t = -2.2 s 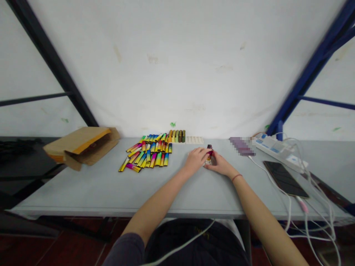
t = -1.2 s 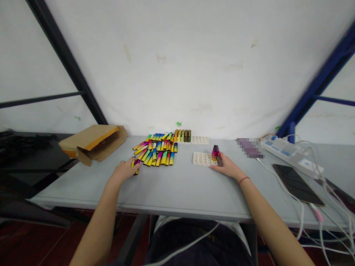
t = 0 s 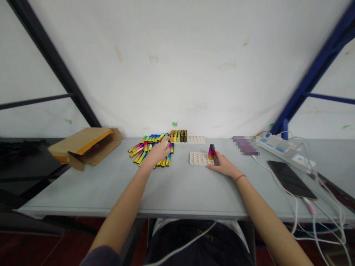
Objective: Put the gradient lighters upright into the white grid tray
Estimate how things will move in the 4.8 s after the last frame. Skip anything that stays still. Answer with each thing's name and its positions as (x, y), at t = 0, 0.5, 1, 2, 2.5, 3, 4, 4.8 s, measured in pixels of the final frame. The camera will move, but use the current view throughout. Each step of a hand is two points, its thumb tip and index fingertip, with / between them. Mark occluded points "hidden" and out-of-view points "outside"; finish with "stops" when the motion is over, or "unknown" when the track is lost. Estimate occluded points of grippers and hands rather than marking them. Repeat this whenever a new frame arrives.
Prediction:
yellow-gold gradient lighter: (168, 142) (174, 145) (190, 143) (183, 151) (194, 146) (211, 156) stops
pink-gold gradient lighter: (160, 158) (181, 149) (180, 150) (178, 154) (178, 154) (178, 154) (187, 148) (183, 150)
left hand: (167, 149)/(168, 142) (181, 151)/(178, 149) (192, 141)/(194, 145) (182, 145)/(185, 154) (197, 141)/(198, 146) (212, 156)/(214, 153) (184, 142)/(188, 146) (181, 143)/(184, 150)

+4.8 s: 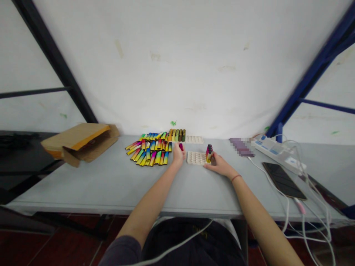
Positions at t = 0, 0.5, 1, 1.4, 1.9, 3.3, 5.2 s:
pink-gold gradient lighter: (181, 149) (181, 149) (185, 148) (204, 153) (206, 154) (205, 158) (205, 158)
blue-gold gradient lighter: (170, 147) (170, 147) (170, 147) (170, 147) (170, 147) (177, 144) (182, 145)
left hand: (179, 142)/(182, 149) (178, 143)/(181, 148) (184, 140)/(186, 145) (204, 153)/(206, 150) (205, 154)/(207, 149) (180, 146)/(179, 145) (184, 140)/(187, 143)
right hand: (205, 166)/(207, 157) (203, 164)/(206, 154) (200, 161)/(203, 151) (201, 162)/(203, 153) (201, 162)/(203, 149) stops

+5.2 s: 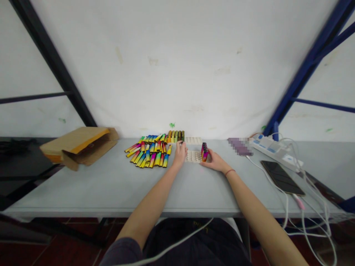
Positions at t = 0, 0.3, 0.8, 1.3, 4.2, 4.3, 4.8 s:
blue-gold gradient lighter: (181, 146) (190, 147) (195, 150) (197, 150) stops
orange-gold gradient lighter: (170, 149) (170, 149) (170, 149) (170, 149) (185, 145) (187, 142) (196, 151)
left hand: (183, 141)/(186, 144) (193, 146)/(194, 143) (197, 150)/(198, 146) (197, 149)/(198, 146) (185, 138)/(185, 142) (191, 142)/(190, 143) (198, 152)/(198, 149)
right hand: (201, 163)/(203, 149) (200, 166)/(202, 150) (200, 166)/(201, 152) (200, 166)/(202, 152) (219, 150)/(221, 140) (209, 164)/(212, 145) (201, 166)/(201, 151)

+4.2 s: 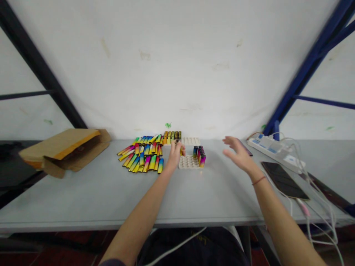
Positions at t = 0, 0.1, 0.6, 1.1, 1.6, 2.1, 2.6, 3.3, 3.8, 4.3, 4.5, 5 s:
orange-gold gradient lighter: (181, 148) (184, 144) (193, 153) (194, 155) (194, 155) (194, 155) (194, 155) (194, 155) (194, 155) (194, 155) (194, 155) hidden
blue-gold gradient lighter: (161, 166) (161, 166) (161, 166) (163, 164) (164, 162) (171, 152) (171, 150) (171, 150) (171, 150) (179, 148) (182, 148) (193, 154)
left hand: (181, 140)/(181, 143) (188, 144)/(186, 145) (195, 154)/(195, 151) (176, 150)/(178, 149) (167, 162)/(166, 158) (175, 155)/(171, 154) (171, 140)/(172, 145) (168, 145)/(171, 151) (169, 145)/(172, 150) unknown
right hand: (218, 152)/(220, 141) (207, 167)/(210, 146) (198, 169)/(199, 153) stops

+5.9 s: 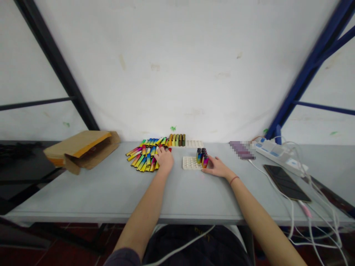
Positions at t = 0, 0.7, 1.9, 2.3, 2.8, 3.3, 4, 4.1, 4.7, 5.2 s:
red-gold gradient lighter: (169, 150) (179, 149) (175, 150) (176, 151) (179, 150) (198, 155) (200, 159) stops
purple-gold gradient lighter: hidden (167, 152) (167, 152) (167, 152) (167, 152) (167, 152) (167, 152) (170, 153) (176, 155) (178, 152)
left hand: (169, 154)/(169, 153) (181, 151)/(181, 150) (172, 145)/(175, 151) (174, 147)/(177, 152) (177, 143)/(180, 150) (199, 155)/(201, 153) (199, 156)/(200, 154) (186, 149)/(187, 150) (178, 157)/(178, 157) (179, 145)/(180, 150)

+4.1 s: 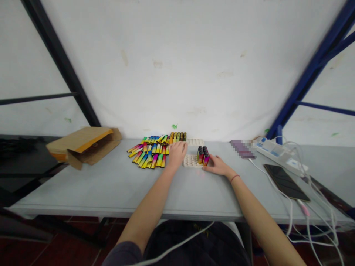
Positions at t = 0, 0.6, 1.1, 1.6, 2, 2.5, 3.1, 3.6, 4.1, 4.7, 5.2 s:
purple-gold gradient lighter: (172, 150) (177, 153) (180, 150) (175, 149) (174, 149) (174, 149) (197, 153) (201, 158) stops
green-gold gradient lighter: (168, 149) (168, 149) (168, 149) (168, 149) (168, 149) (168, 149) (168, 149) (168, 149) (168, 149) (178, 151) (182, 147)
left hand: (187, 147)/(188, 148) (179, 155)/(178, 155) (180, 142)/(181, 148) (172, 141)/(176, 149) (172, 143)/(175, 150) (171, 143)/(175, 149) (199, 150)/(200, 149) (203, 159)/(203, 152) (177, 151)/(175, 145) (179, 154)/(178, 153) (185, 148)/(185, 150)

